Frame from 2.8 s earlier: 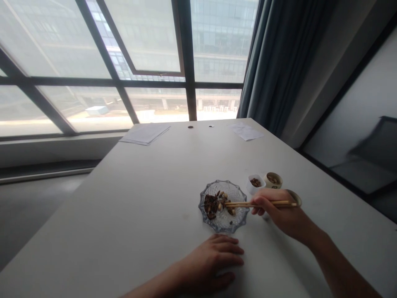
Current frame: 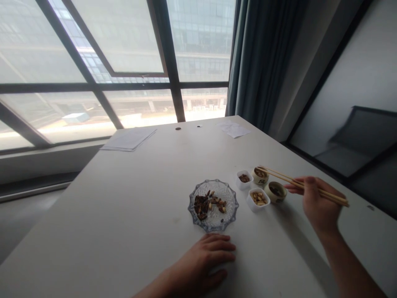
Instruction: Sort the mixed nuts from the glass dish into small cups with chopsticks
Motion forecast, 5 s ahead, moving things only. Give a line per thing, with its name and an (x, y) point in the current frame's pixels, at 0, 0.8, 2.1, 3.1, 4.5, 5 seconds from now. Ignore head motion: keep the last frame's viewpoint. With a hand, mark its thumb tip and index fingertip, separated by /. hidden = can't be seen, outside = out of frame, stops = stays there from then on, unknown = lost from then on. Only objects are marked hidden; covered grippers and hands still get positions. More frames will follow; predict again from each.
pair of wooden chopsticks: (302, 186) (244, 202) (249, 204) (243, 203) (340, 212) (256, 212)
dark seed: hidden hidden hidden (209, 198) (275, 182) hidden
right hand: (304, 174)/(295, 182) (243, 195)/(240, 203) (250, 197)/(245, 203) (246, 196)/(240, 203) (348, 203)/(331, 208) (253, 204)/(250, 213)

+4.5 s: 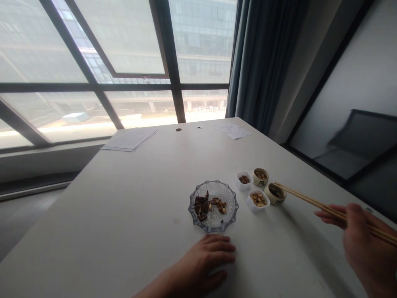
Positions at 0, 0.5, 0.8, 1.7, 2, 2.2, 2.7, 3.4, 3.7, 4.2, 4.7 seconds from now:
pair of wooden chopsticks: (338, 214) (256, 213) (258, 215) (258, 214) (261, 216) (295, 204) (288, 205) (251, 213) (287, 197) (271, 204) (254, 206)
pale yellow nut: hidden hidden hidden (224, 207) (224, 204) (242, 180) hidden hidden hidden hidden hidden
small reddish-brown nut: hidden hidden hidden hidden hidden (229, 207) (229, 207) (224, 206) (239, 178) hidden hidden
right hand: (346, 204)/(330, 210) (253, 205)/(250, 214) (256, 206)/(252, 214) (251, 205)/(251, 218) (255, 207)/(252, 220) (287, 189)/(280, 194) (281, 191)/(276, 199) (243, 204)/(246, 222) (277, 183)/(270, 190) (263, 189)/(261, 202) (243, 197)/(247, 214)

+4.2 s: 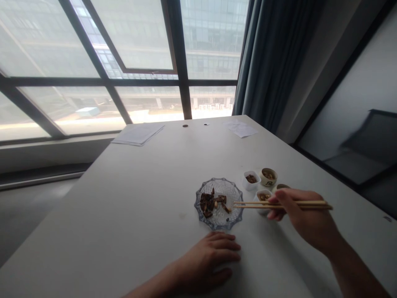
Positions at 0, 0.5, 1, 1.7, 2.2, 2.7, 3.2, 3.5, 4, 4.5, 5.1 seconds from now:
pair of wooden chopsticks: (282, 205) (263, 206) (259, 209) (273, 212) (359, 209) (283, 215) (266, 214) (319, 192) (271, 200) (262, 211) (300, 200)
small dark seed: (228, 219) (226, 214) (225, 214) (227, 212) (287, 188) hidden hidden hidden hidden hidden hidden
tan nut piece: hidden hidden hidden hidden (227, 209) (227, 209) (225, 206) (266, 174) hidden hidden hidden
pale yellow nut: hidden hidden hidden hidden hidden hidden hidden hidden hidden (223, 205) (248, 180)
right hand: (275, 189)/(270, 203) (252, 196)/(255, 213) (249, 200)/(256, 217) (273, 196)/(267, 208) (357, 192)/(349, 201) (282, 203)/(273, 212) (264, 204)/(258, 215) (312, 177)/(302, 186) (273, 187)/(266, 197) (262, 197)/(254, 210) (298, 187)/(286, 192)

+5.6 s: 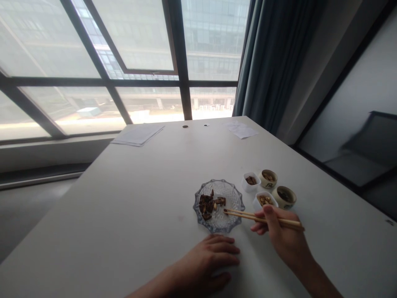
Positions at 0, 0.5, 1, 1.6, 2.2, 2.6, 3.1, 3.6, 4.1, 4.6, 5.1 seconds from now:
pair of wooden chopsticks: (264, 219) (298, 203) (269, 209) (269, 210) (267, 209) (295, 199) (255, 207) (259, 209) (294, 199) (256, 210) (263, 211)
small reddish-brown nut: (226, 212) (247, 177) hidden hidden hidden hidden hidden hidden hidden hidden hidden
small reddish-brown nut: hidden hidden hidden (227, 201) (226, 199) (254, 177) hidden hidden hidden hidden hidden
small reddish-brown nut: hidden hidden hidden (221, 195) (221, 195) (221, 195) (221, 194) (224, 196) (249, 174) hidden hidden
right hand: (261, 205)/(254, 218) (300, 190)/(284, 196) (272, 197)/(262, 204) (271, 198)/(259, 205) (273, 195)/(262, 205) (300, 186)/(284, 190) (256, 201)/(248, 205) (261, 198)/(253, 205) (300, 188)/(285, 193) (261, 199)/(251, 207) (273, 196)/(260, 207)

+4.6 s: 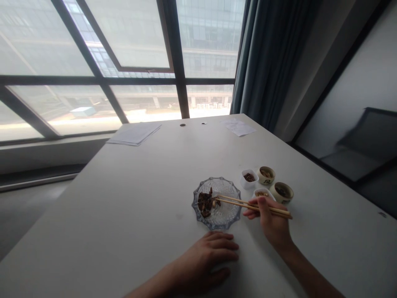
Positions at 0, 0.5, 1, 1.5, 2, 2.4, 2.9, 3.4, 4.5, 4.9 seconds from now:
pair of wooden chopsticks: (254, 206) (261, 207) (292, 195) (252, 206) (295, 192) (287, 195) (257, 210) (293, 192) (289, 196) (272, 198)
small reddish-brown nut: (217, 199) (222, 197) (248, 174) hidden hidden hidden hidden hidden hidden hidden
small reddish-brown nut: hidden hidden hidden (216, 198) (248, 170) hidden hidden hidden hidden hidden
small reddish-brown nut: hidden (219, 205) (219, 205) (219, 205) (219, 205) (219, 205) (219, 205) (248, 173) hidden hidden
right hand: (260, 195)/(250, 203) (271, 192)/(258, 203) (293, 185)/(279, 189) (258, 195)/(248, 203) (307, 180)/(287, 188) (294, 184)/(279, 190) (261, 195)/(253, 209) (301, 181)/(287, 187) (296, 184)/(280, 192) (277, 188)/(268, 196)

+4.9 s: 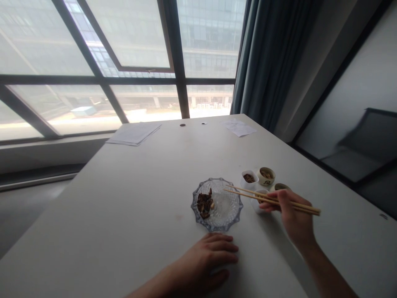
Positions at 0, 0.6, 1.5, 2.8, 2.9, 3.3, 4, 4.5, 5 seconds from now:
pair of wooden chopsticks: (272, 199) (251, 209) (254, 210) (245, 209) (245, 210) (250, 206) (355, 224) (250, 210) (242, 208)
right hand: (278, 190)/(268, 197) (254, 197)/(249, 206) (259, 195)/(252, 207) (247, 201)/(241, 209) (248, 201)/(241, 209) (260, 195)/(250, 203) (365, 213)/(346, 218) (250, 205)/(243, 210) (242, 202)/(236, 207)

